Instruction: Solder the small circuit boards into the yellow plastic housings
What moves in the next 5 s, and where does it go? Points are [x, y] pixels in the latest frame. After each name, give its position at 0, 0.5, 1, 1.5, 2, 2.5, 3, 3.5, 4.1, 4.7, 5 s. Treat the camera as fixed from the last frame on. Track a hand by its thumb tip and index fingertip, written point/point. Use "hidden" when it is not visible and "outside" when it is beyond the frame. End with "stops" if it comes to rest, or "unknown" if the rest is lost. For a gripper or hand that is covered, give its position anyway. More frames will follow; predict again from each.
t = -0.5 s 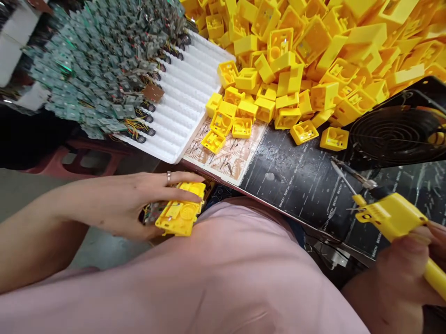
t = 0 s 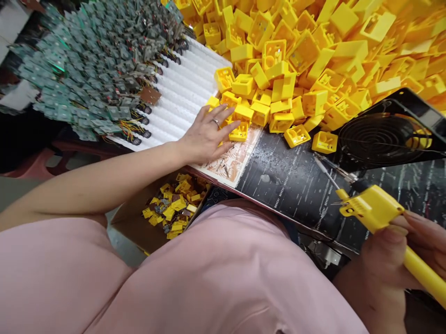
yellow soldering iron: [394, 230] [403, 217] [329, 184] [323, 190] [333, 128] [332, 149] [338, 157] [352, 161] [341, 177] [363, 175] [363, 176]
yellow plastic housing: [325, 142] [325, 142] [325, 142] [325, 142] [320, 143] [313, 166] [306, 176] [303, 178] [315, 181] stops
yellow plastic housing: hidden [291, 190] [297, 187] [292, 197] [293, 199] [293, 199] [293, 199] [293, 199] [293, 199] [307, 198] [306, 198]
yellow plastic housing: hidden hidden [281, 170] [289, 190] [292, 184] stops
yellow plastic housing: hidden [288, 151] [287, 152] [287, 152] [292, 156] [284, 159] [299, 167] stops
yellow plastic housing: hidden hidden hidden hidden [245, 174] [245, 174] [245, 170] [264, 184] stops
yellow plastic housing: hidden [232, 123] [232, 123] [232, 123] [232, 123] [232, 123] [232, 123] [240, 118] [270, 153] [278, 162] [278, 162]
yellow plastic housing: hidden [218, 117] [218, 117] [218, 117] [218, 117] [218, 117] [218, 117] [218, 117] [218, 117] [221, 118] [229, 144]
left hand: [227, 144]/[235, 130] [268, 184]/[280, 190] [271, 178]/[279, 162] [278, 178]/[269, 172] [293, 151]/[294, 150] [277, 152]/[278, 147] [246, 173]/[250, 154] [237, 130]/[237, 124] [266, 185]/[280, 151] [221, 125]/[215, 116] [228, 158]/[235, 155]
right hand: [377, 225]/[406, 209] [355, 222]/[377, 197] [296, 194]/[299, 186] [293, 211]/[304, 194] [319, 146]/[308, 142] [303, 173]/[309, 157] [309, 176]/[314, 166] [314, 178]/[322, 168] [289, 205]/[310, 183] [304, 200]/[328, 182] [309, 194]/[327, 181]

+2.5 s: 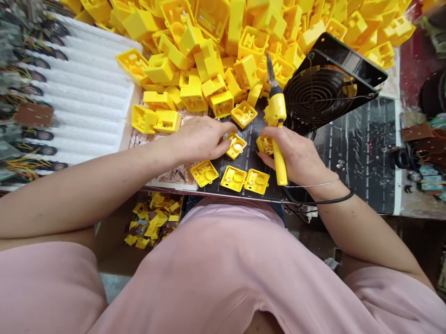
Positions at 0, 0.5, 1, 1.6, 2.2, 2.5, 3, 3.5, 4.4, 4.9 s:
yellow soldering iron: [277, 121] [283, 128] [295, 130] [289, 148] [306, 142] [307, 142] [310, 141] [310, 144] [279, 153] [302, 152]
yellow plastic housing: [266, 144] [262, 156] [259, 159] [270, 158] [270, 158] [270, 158] [269, 156] [271, 157] [275, 155] [277, 154]
yellow plastic housing: [256, 182] [256, 182] [256, 182] [256, 182] [267, 178] [267, 178] [267, 177] [268, 178] [273, 173] [279, 174]
yellow plastic housing: [235, 146] [245, 152] stops
yellow plastic housing: [204, 173] [200, 170] [221, 179] [221, 179] [221, 179] [221, 179] [221, 179] [221, 179] [236, 173] [236, 170]
yellow plastic housing: [166, 121] [166, 121] [173, 112] [213, 146] [222, 153] stops
yellow plastic housing: [144, 119] [144, 119] [144, 119] [144, 119] [148, 119] [167, 148] [200, 164] stops
yellow plastic housing: [158, 100] [158, 100] [158, 100] [158, 100] [158, 100] [158, 100] [161, 104] [186, 130] [217, 140] [214, 141]
left hand: [228, 139]/[232, 132] [203, 172]/[203, 149] [175, 128]/[177, 119] [224, 179]/[231, 137] [153, 128]/[146, 117] [176, 162]/[186, 155] [162, 97]/[156, 92] [189, 124]/[182, 122] [243, 185]/[253, 145] outside
right hand: [259, 153]/[259, 136] [264, 155]/[266, 143] [268, 156]/[270, 145] [253, 191]/[264, 164] [266, 180]/[278, 158] [270, 173]/[277, 157] [274, 170]/[282, 156] [273, 171]/[277, 159] [262, 181]/[261, 158] unknown

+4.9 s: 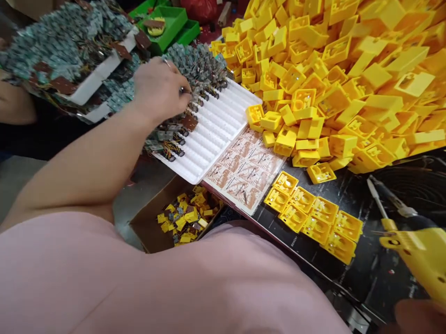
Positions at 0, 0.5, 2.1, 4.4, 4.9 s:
yellow soldering iron: [391, 243] outside [358, 298] [376, 289] [389, 285]
small green circuit board with wires: [180, 91] [243, 173] hidden hidden [251, 189]
left hand: [196, 92]/[189, 89] [244, 168]/[245, 163] [269, 190]/[260, 194] [268, 185]/[262, 187] [233, 151]/[237, 154]

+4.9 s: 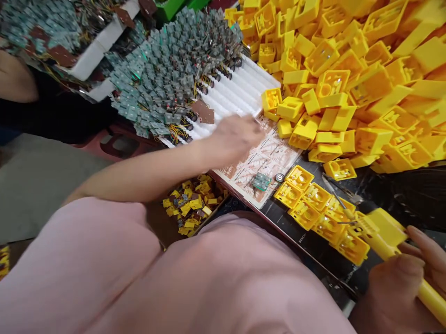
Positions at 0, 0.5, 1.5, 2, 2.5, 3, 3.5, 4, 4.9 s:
yellow soldering iron: [410, 292] [431, 290] [424, 282] [403, 269] [384, 257] [408, 270] [407, 268] [383, 263] [401, 278]
small green circuit board with wires: hidden [244, 91] [263, 149] [271, 172] hidden hidden hidden hidden hidden
left hand: [244, 140]/[247, 143] [248, 98]/[250, 104] [273, 146]/[270, 147] [285, 166]/[287, 168] [287, 164]/[283, 166] [286, 164]/[283, 167] [287, 165]/[284, 168] [285, 170]/[279, 172] [292, 167]/[299, 163]

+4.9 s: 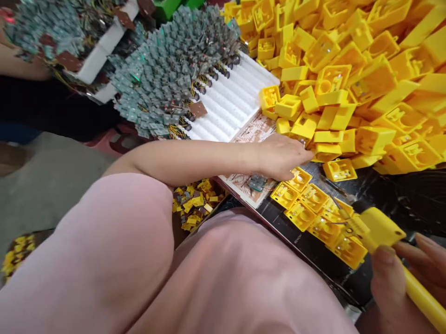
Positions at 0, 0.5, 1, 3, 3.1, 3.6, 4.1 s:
yellow soldering iron: [396, 290] [406, 298] [434, 321] [413, 322] [401, 315] [429, 329] [444, 323]

